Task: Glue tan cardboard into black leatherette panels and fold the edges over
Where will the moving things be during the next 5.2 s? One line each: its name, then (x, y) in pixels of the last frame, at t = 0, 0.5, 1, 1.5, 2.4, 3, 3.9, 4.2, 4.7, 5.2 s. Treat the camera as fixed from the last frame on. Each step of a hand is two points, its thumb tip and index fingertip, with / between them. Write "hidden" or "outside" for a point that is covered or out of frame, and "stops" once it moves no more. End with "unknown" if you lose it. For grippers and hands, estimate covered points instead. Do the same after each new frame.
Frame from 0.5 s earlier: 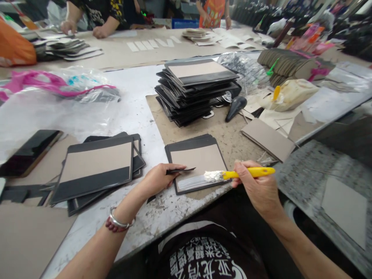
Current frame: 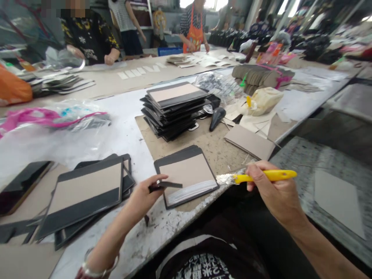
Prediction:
yellow-handled glue brush: (259, 177) (245, 179) (243, 186) (238, 181) (200, 187) (226, 186) (218, 176) stops
black leatherette strip: (160, 186) (189, 199) (213, 201) (210, 193) (169, 201) (192, 194) (193, 189) stops
black leatherette strip: hidden hidden hidden (192, 230) (118, 238) (153, 216) (161, 194) (161, 195) (159, 193) (159, 192)
left hand: (169, 188)/(170, 181) (218, 202)/(214, 215) (231, 204)/(228, 208) (206, 210)/(206, 221) (132, 220)/(128, 234) (166, 204)/(162, 213) (169, 196)/(166, 199) (169, 198)/(166, 199) (169, 198)/(163, 198) (170, 198)/(162, 198)
right hand: (252, 165)/(250, 177) (234, 179)/(235, 189) (227, 187)/(229, 197) (220, 180)/(219, 174) (183, 191)/(182, 191) (214, 187)/(222, 196) (211, 180)/(219, 183) stops

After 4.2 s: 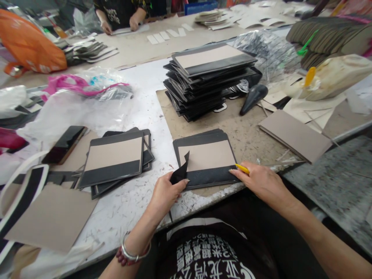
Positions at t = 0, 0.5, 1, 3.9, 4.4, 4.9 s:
yellow-handled glue brush: (242, 168) (242, 168) (241, 168) hidden hidden (261, 140)
black leatherette panel with tan cardboard: (206, 157) (206, 157) (206, 157) hidden (182, 155) (110, 162)
black leatherette strip: (210, 176) (210, 177) (210, 176) hidden (188, 177) (113, 182)
black leatherette strip: (178, 175) (176, 173) (176, 172) hidden (123, 185) (63, 194)

